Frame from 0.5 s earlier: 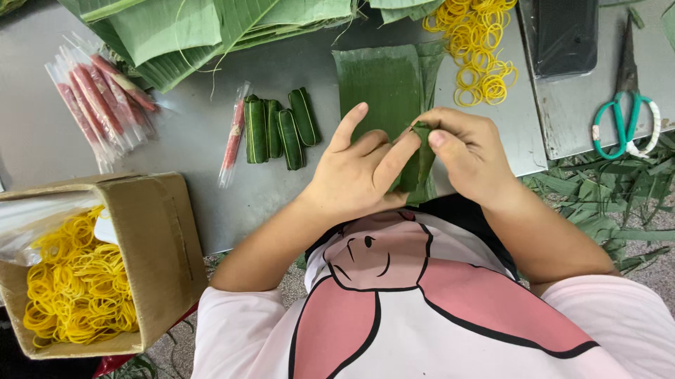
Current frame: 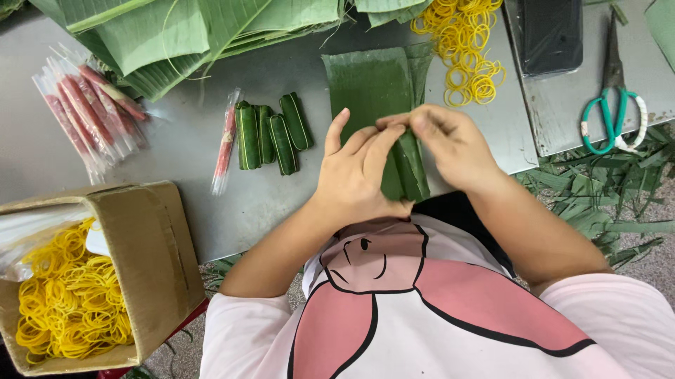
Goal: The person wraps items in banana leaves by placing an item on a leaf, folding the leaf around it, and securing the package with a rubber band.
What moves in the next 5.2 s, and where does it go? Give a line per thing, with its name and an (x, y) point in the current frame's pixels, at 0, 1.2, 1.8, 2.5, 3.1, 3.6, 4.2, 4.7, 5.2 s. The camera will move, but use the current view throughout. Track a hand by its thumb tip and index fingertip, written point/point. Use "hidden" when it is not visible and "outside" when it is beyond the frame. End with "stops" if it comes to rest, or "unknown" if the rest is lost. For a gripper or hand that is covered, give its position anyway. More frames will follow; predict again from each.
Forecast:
rolled banana leaf packet: (409, 165) (358, 112) (349, 139) (339, 170) (250, 137) stops
yellow rubber band: hidden (372, 141) (364, 157) (365, 178) (273, 136) hidden hidden hidden hidden
dark green banana leaf piece: hidden hidden hidden hidden hidden (263, 96) (309, 105) (300, 102) (305, 136)
left hand: (412, 197)/(397, 122) (380, 166)/(345, 77) (393, 162)/(326, 112) (356, 220)/(338, 123) (279, 178)/(254, 124) (253, 108)/(269, 90) (312, 141)/(320, 124) (300, 122)/(285, 91) (307, 146)/(312, 128)
right hand: (419, 113)/(402, 126) (398, 176)/(402, 174) (432, 130)/(396, 105) (364, 136)/(345, 140) (275, 27)/(256, 8) (337, 127)/(341, 154) (360, 124)/(326, 88) (358, 145)/(353, 116) (321, 157)/(323, 126)

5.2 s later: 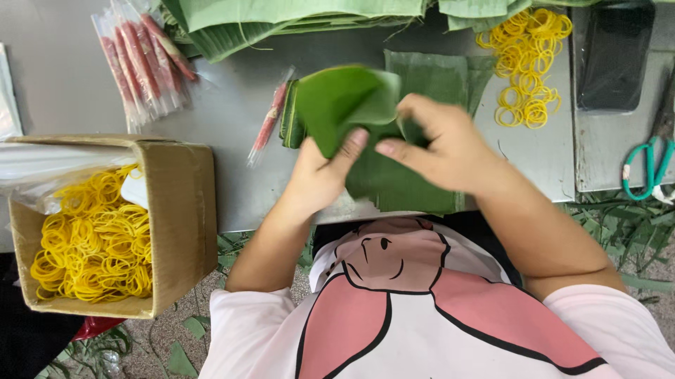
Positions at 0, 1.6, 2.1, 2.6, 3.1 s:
dark green banana leaf piece: (364, 126) (203, 37) (162, 66) (119, 97) (407, 109)
large pale banana leaf: (253, 11) (309, 22) (345, 47) (451, 14) hidden
left hand: (361, 137)/(369, 120) (227, 26)/outside (280, 43)/(298, 34) (115, 93)/(108, 67) (344, 179)/(368, 152)

